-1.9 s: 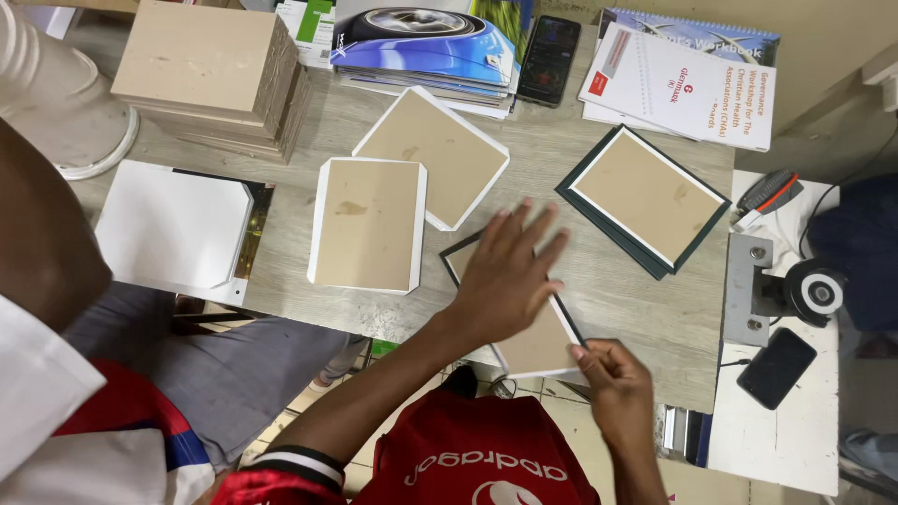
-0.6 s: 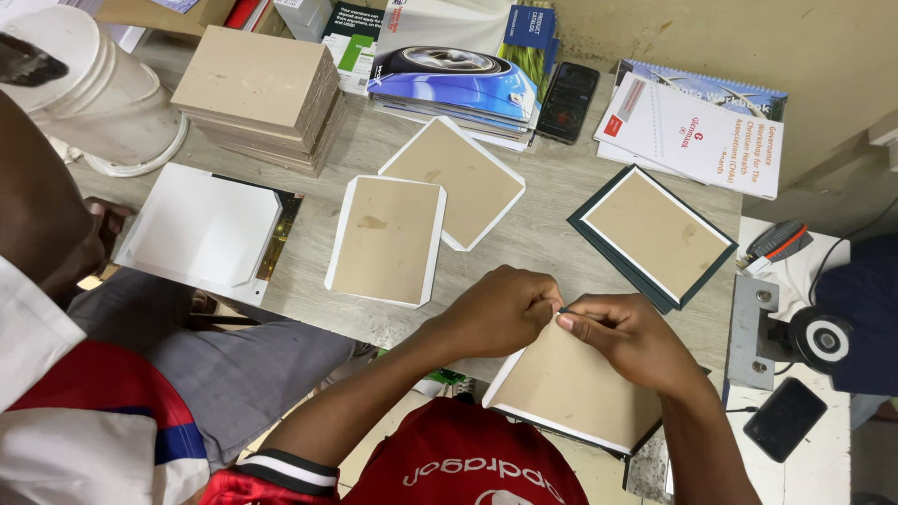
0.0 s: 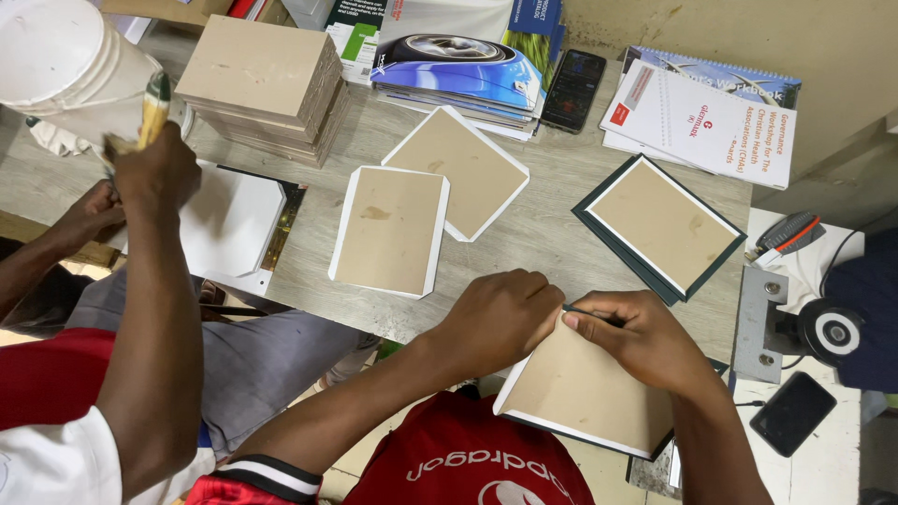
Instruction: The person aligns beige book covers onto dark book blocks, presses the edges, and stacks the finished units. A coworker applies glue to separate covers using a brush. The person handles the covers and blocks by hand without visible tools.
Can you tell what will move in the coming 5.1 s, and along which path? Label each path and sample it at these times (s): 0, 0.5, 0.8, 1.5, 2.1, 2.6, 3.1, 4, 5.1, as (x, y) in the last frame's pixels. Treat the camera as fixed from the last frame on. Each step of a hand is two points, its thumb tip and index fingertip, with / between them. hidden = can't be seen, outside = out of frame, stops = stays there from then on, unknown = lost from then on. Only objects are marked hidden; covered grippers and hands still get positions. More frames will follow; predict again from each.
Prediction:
dark green book cover with beige board: (589, 382) (593, 393) (589, 392) (550, 382) (542, 364) (517, 329) (499, 336) (488, 343) (498, 327)
left hand: (559, 305)/(544, 311) (550, 316)/(542, 323) (542, 311)/(543, 321) (549, 306)/(537, 318) (531, 294)/(554, 278) (488, 297)/(453, 322) (496, 283)/(488, 316) (479, 274)/(491, 295) (450, 258)/(462, 267)
right hand: (570, 317)/(557, 326) (570, 326)/(558, 337) (568, 329)/(556, 338) (552, 325)/(540, 333) (561, 325)/(550, 330) (597, 289)/(596, 253) (503, 280)/(489, 284) (497, 277)/(492, 283) (574, 295)/(567, 286)

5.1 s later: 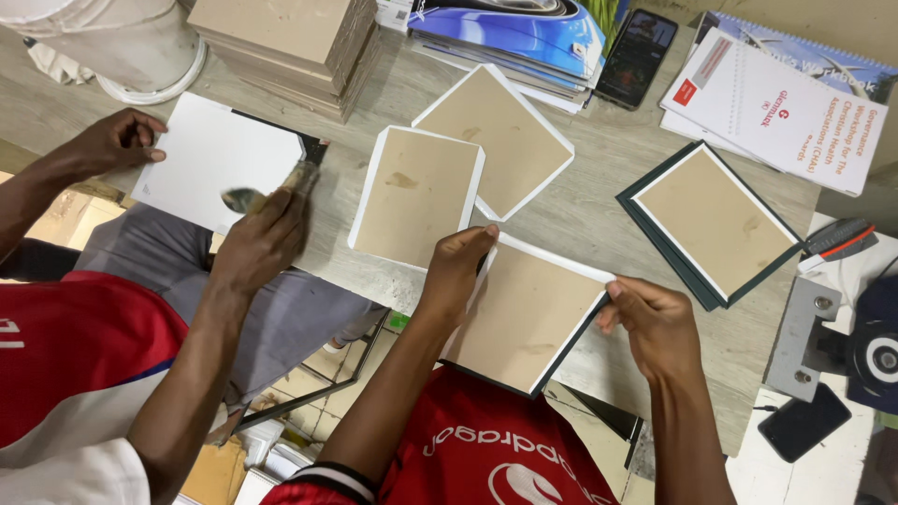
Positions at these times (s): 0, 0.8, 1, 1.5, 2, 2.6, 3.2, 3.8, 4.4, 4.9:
dark green book cover with beige board: (526, 314) (556, 321) (557, 311) (555, 322) (556, 316) (557, 316) (557, 317) (551, 323) stops
left hand: (482, 235)/(495, 247) (515, 241)/(526, 245) (522, 248)/(524, 238) (542, 282)/(531, 252) (551, 278)/(562, 248) (562, 283)/(570, 255) (566, 291)/(551, 249) (556, 297)/(545, 250) (555, 298)/(539, 260) (556, 298)/(542, 252)
right hand: (613, 289)/(606, 278) (611, 263)/(609, 255) (611, 252)/(609, 246) (583, 284)/(595, 262) (569, 269)/(582, 257) (571, 274)/(579, 255) (578, 278)/(589, 251) (563, 286)/(551, 252) (557, 293)/(546, 258) (586, 295)/(573, 261)

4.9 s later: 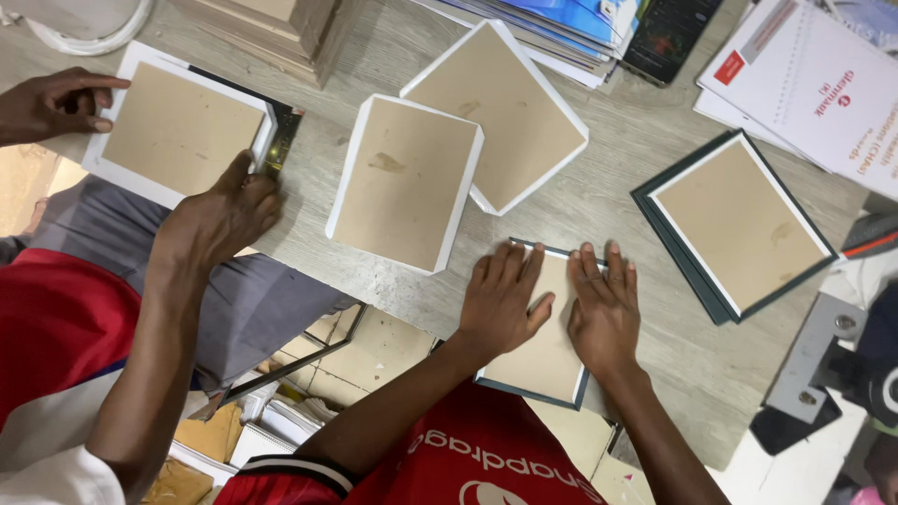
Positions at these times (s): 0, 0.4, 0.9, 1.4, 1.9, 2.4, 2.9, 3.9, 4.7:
dark green book cover with beige board: (544, 325) (545, 329) (547, 323) outside (731, 229) stops
beige board cover with white flaps: (497, 115) (497, 115) (497, 115) (498, 120) (503, 127) (515, 138) (519, 150) (559, 357) (583, 330)
left hand: (552, 301)/(540, 250) (551, 302)/(526, 252) (551, 296)/(513, 237) (472, 132)/(445, 83) (479, 66)/(441, 41) (493, 59)/(462, 43) (494, 48)/(480, 49) (555, 308)/(554, 291) (579, 327)/(598, 285)
right hand: (585, 294)/(573, 257) (615, 301)/(607, 267) (625, 305)/(617, 295) (897, 317)/outside (668, 246)/(713, 232) (596, 198)/(626, 182) (563, 172)/(572, 167) (615, 370)/(619, 326) (624, 333)/(644, 306)

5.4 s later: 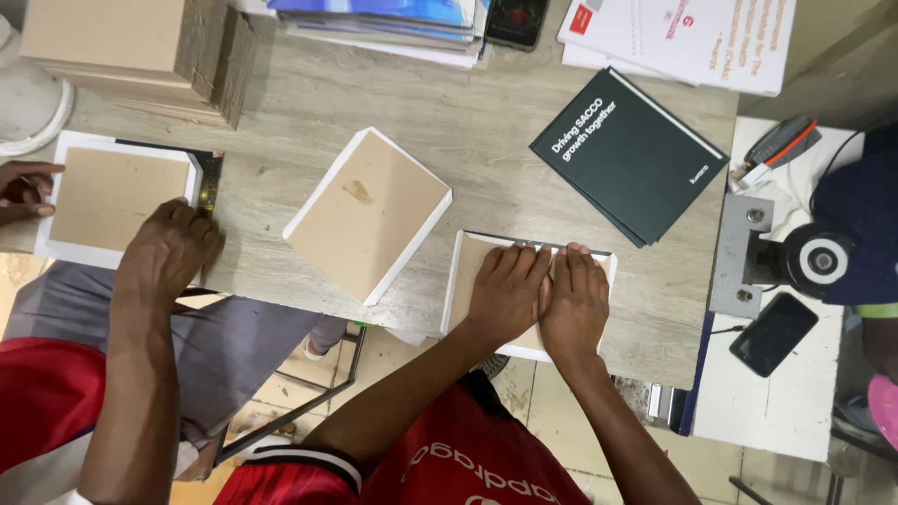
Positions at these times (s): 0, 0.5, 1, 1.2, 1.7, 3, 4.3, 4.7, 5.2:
beige board cover with white flaps: (529, 297) (528, 300) (527, 299) (533, 301) (531, 305) (536, 314) (530, 280) (519, 298) (519, 299)
left hand: (543, 281)/(549, 251) (533, 283)/(493, 244) (529, 281)/(515, 246) (528, 285)/(520, 242) (530, 287)/(520, 245) (516, 256)/(516, 252) (545, 267)/(546, 240) (525, 288)/(505, 249) (522, 284)/(480, 236)
right hand: (543, 273)/(559, 253) (534, 276)/(556, 260) (534, 282)/(540, 267) (547, 280)/(577, 247) (551, 288)/(581, 261) (541, 274)/(525, 267) (543, 259)/(552, 237) (526, 268)/(540, 252) (526, 279)/(561, 249)

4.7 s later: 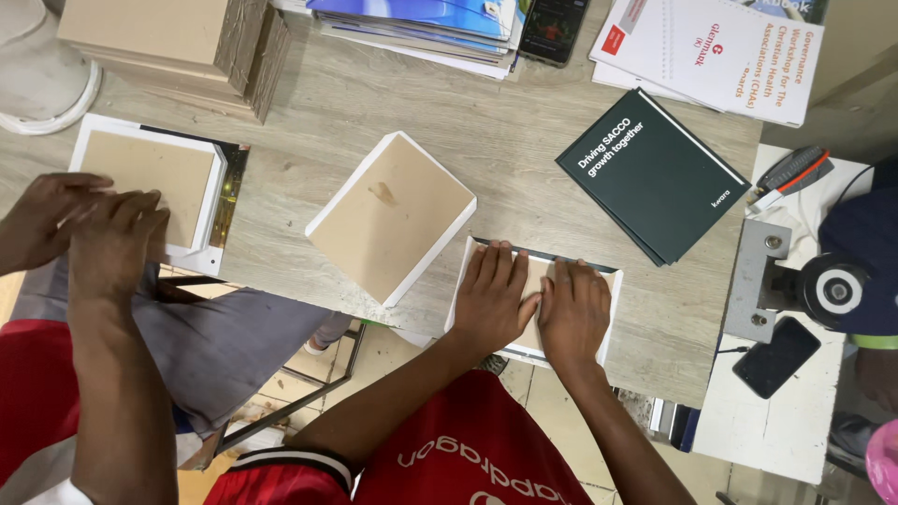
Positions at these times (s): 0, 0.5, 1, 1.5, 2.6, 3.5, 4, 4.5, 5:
beige board cover with white flaps: (535, 304) (535, 306) (535, 307) (535, 304) (531, 303) (569, 306) (552, 305) (584, 368) (588, 376)
left hand: (541, 295)/(523, 255) (539, 291)/(499, 241) (537, 295)/(516, 246) (539, 293)/(509, 243) (535, 291)/(516, 254) (535, 251)/(529, 273) (465, 220)/(480, 188) (595, 292)/(559, 295) (569, 283)/(549, 285)
right hand: (543, 276)/(558, 260) (542, 286)/(579, 258) (551, 299)/(594, 268) (546, 297)/(553, 256) (542, 293)/(535, 254) (620, 330)/(612, 360) (622, 274)/(609, 302) (606, 297)/(639, 337) (587, 298)/(641, 335)

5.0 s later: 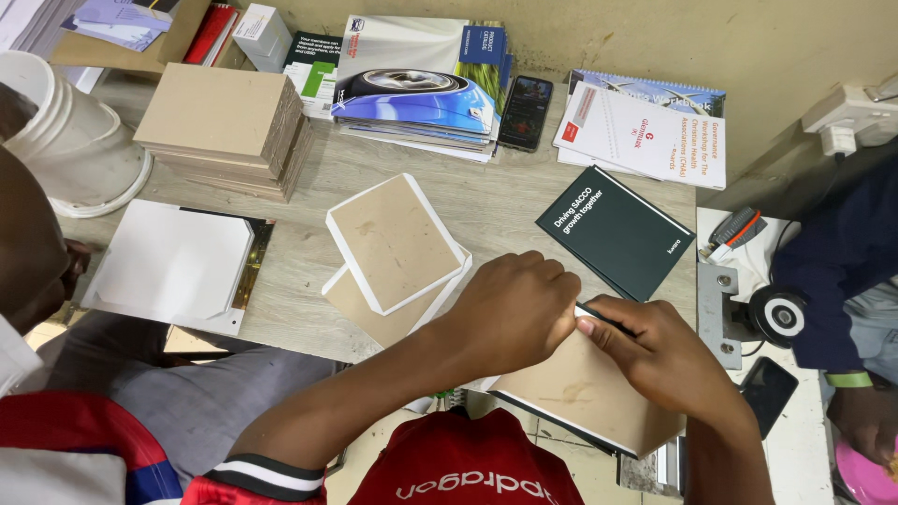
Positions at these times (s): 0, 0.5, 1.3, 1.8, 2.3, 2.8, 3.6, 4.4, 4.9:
beige board cover with white flaps: (586, 386) (582, 402) (569, 410) (569, 412) (545, 376) (518, 361) (505, 362) (478, 376) (450, 383)
left hand: (562, 307)/(546, 311) (546, 323)/(553, 325) (539, 328)/(529, 346) (524, 319)/(539, 344) (489, 319)/(516, 304) (459, 326)/(469, 350) (447, 326)/(452, 358) (467, 330)/(456, 363) (443, 320)/(456, 352)
right hand: (578, 320)/(625, 347) (569, 338)/(613, 362) (551, 348)/(591, 369) (556, 351)/(575, 383) (600, 336)/(584, 349) (604, 306)/(583, 304) (586, 303)/(574, 318) (470, 339)/(450, 306) (443, 314)/(458, 320)

